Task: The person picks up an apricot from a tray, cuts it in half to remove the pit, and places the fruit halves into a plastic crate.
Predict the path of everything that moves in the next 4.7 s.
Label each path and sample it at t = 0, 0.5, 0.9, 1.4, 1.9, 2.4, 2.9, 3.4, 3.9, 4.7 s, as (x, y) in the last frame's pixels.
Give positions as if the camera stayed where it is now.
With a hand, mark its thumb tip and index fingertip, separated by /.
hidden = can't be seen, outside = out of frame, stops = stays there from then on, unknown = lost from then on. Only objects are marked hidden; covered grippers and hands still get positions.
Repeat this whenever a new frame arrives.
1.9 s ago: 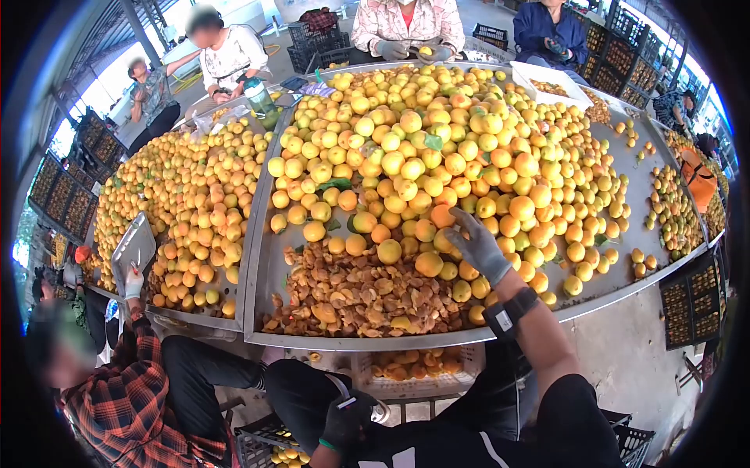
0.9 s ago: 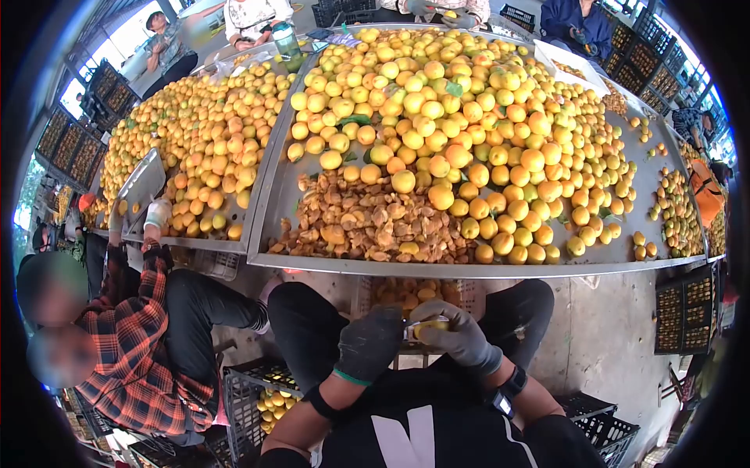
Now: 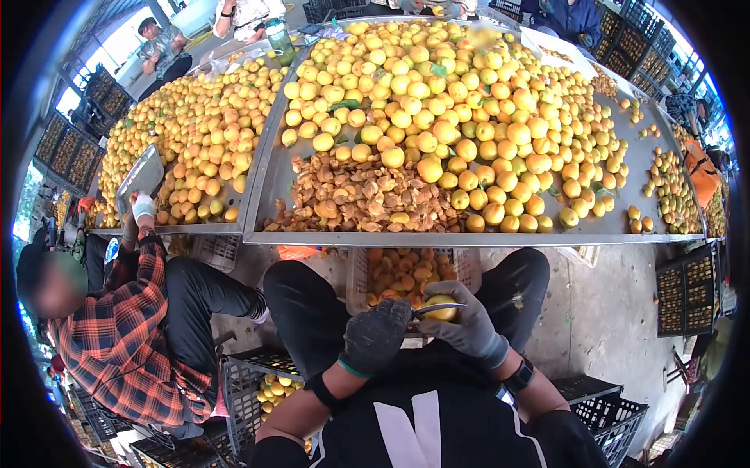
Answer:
red-handled curved knife: (418, 311) (432, 334) (422, 319) (421, 324) (423, 326) (415, 284) (428, 326) (426, 327) (431, 311) (433, 299)
yellow-orange apricot: (439, 309) (446, 326) (446, 319) (443, 319) (448, 313) (484, 283) (478, 306) (473, 310) (465, 305) (459, 287)
left hand: (402, 321)/(403, 306) (427, 353)/(431, 343) (424, 334)/(417, 314) (418, 334)/(420, 315) (421, 328)/(421, 314) (425, 307)/(421, 262) (427, 333)/(431, 306) (415, 331)/(423, 308) (423, 323)/(424, 301) (432, 315)/(419, 289)
right hand: (425, 329)/(429, 293) (441, 322)/(436, 307) (430, 345)/(434, 308) (423, 341)/(437, 307) (433, 331)/(436, 299) (497, 288)/(483, 259) (461, 334)/(473, 290) (451, 332)/(467, 294) (448, 316)/(462, 288) (465, 296)/(457, 265)

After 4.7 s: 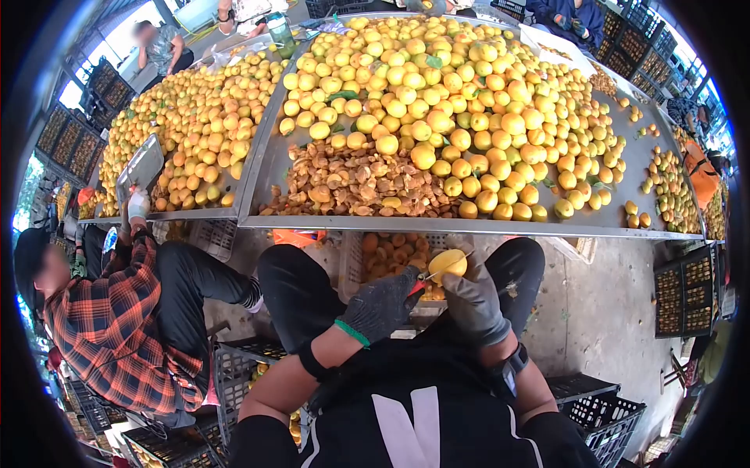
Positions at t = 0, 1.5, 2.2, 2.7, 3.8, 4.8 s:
red-handled curved knife: (423, 281) (408, 291) (444, 313) (411, 252) (401, 245) (417, 260)
yellow-orange apricot: (448, 266) (448, 271) (432, 316) (435, 281) (432, 282) (452, 272)
left hand: (421, 298)/(409, 271) (400, 302)/(398, 286) (442, 335)/(438, 288) (432, 274)/(429, 258) (415, 258)/(420, 257) (456, 296)/(452, 270)
right hand: (453, 274)/(446, 245) (464, 267)/(452, 258) (416, 324)/(411, 301) (443, 263)/(439, 269) (445, 266)/(443, 257) (469, 261)/(456, 246)

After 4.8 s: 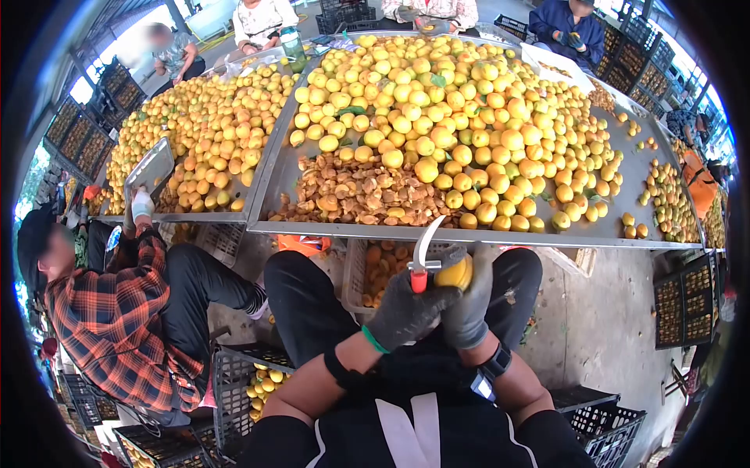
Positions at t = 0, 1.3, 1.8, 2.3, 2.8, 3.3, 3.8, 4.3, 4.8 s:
red-handled curved knife: (420, 261) (415, 319) (420, 305) (428, 287) (417, 285) (433, 285) (367, 240) (373, 241) (366, 245)
yellow-orange apricot: (452, 273) (459, 296) (455, 289) (454, 275) (436, 293) (438, 294) (397, 270) (399, 274) (427, 311)
left hand: (456, 295)/(452, 271) (408, 329)/(415, 302) (410, 317)/(416, 294) (421, 296)/(420, 277) (432, 311)/(422, 265) (444, 308)/(443, 267) (379, 247)/(407, 248) (389, 266)/(406, 261) (397, 264)/(408, 252)
right hand: (468, 262)/(456, 250) (430, 324)/(459, 278) (429, 306)/(456, 272) (451, 280)/(448, 264) (455, 281)/(430, 281) (453, 281)/(437, 279) (465, 262)/(433, 263) (428, 276)/(419, 257) (430, 304)/(418, 302)

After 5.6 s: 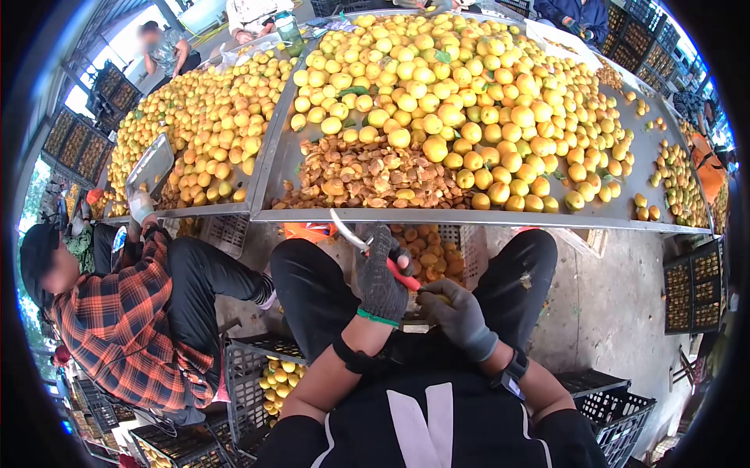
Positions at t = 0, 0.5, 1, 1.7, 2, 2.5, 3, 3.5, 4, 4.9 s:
red-handled curved knife: (370, 250) (371, 248) (362, 258) (373, 265) (384, 268) (377, 260) (388, 260) (372, 256) (339, 252) (325, 276)
yellow-orange apricot: (436, 303) (425, 320) (431, 311) (428, 319) (423, 326) (425, 326) (423, 335) (431, 324) (446, 300) hidden
left hand: (380, 231)/(388, 231) (392, 234)/(398, 230) (388, 248)/(389, 251) (405, 260)/(406, 260) (417, 272)/(418, 270) (412, 260)/(419, 265) (418, 260)/(424, 268) (392, 242)/(406, 252) (352, 234)/(369, 245) (343, 265)/(348, 273)
right hand: (423, 299)/(423, 291) (418, 305)/(410, 304) (423, 314)/(418, 300) (423, 324)/(418, 304) (422, 324)/(412, 311) (416, 339)/(416, 310) (422, 329)/(411, 317) (413, 340)/(429, 299) (462, 274)/(442, 277) (489, 208)/(491, 192)

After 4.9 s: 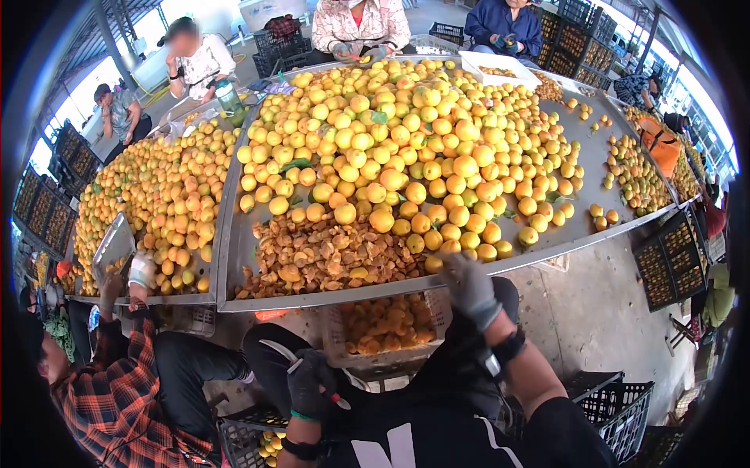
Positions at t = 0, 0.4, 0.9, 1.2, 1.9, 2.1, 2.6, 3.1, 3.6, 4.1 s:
red-handled curved knife: (298, 365) (313, 362) (385, 352) (397, 354) (392, 360) (383, 350) (394, 369) (397, 377) (403, 371) (390, 369)
greenish-yellow apricot: (451, 248) (451, 246) (402, 351) (414, 349) (408, 356) (407, 363) (410, 366) (412, 377) (414, 373) (413, 367)
left hand: (311, 353)/(318, 359) (335, 357)/(338, 361) (383, 359)/(373, 347) (382, 381)/(388, 375) (386, 383)/(370, 365) (390, 380)/(376, 357) (391, 393)/(380, 373) (386, 402)/(377, 378) (394, 390)/(387, 370) (402, 397)/(387, 371)
right hand: (441, 274)/(441, 258) (448, 257)/(451, 237) (393, 356)/(383, 335) (414, 335)/(398, 343) (413, 361)/(398, 345) (407, 373)/(395, 350) (410, 384)/(400, 352) (411, 396)/(402, 363) (408, 384)/(403, 362) (403, 391)/(405, 359)

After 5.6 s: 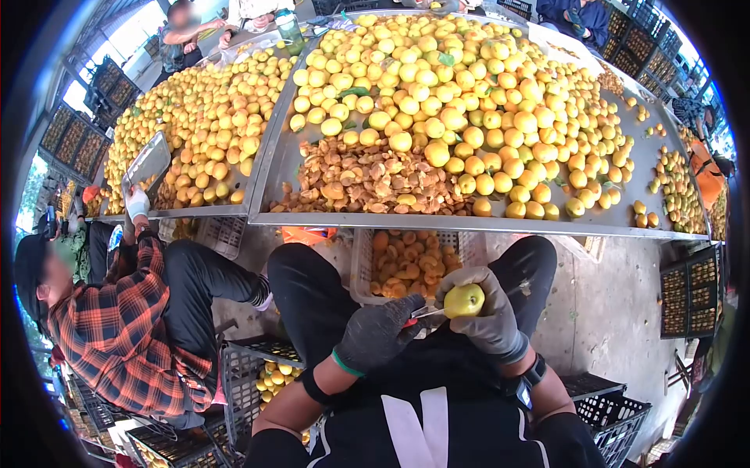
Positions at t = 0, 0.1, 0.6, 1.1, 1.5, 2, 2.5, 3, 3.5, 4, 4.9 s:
red-handled curved knife: (421, 315) (422, 317) (424, 323) (429, 296) (431, 283) (430, 276) (432, 285) (399, 273) (452, 308) (448, 305) (402, 277)
greenish-yellow apricot: (464, 301) (463, 304) (458, 312) (459, 278) (457, 267) (452, 262) (451, 272) (467, 264) (443, 312) (451, 306) (482, 278)
left hand: (416, 326)/(418, 299) (413, 329)/(419, 302) (413, 329)/(421, 307) (431, 310)/(421, 274) (433, 294)/(422, 267) (427, 289)/(422, 265) (424, 292)/(422, 276) (417, 296)/(404, 275) (448, 339)/(444, 278) (462, 333)/(460, 282) (419, 300)/(420, 277)
right hand: (451, 329)/(459, 283) (448, 331)/(460, 286) (447, 340)/(456, 292) (446, 296)/(456, 253) (439, 280)/(455, 244) (468, 264)/(444, 250) (454, 281)/(445, 267) (469, 262)/(462, 258) (448, 283)/(422, 287) (453, 291)/(455, 272) (479, 296)/(483, 260)

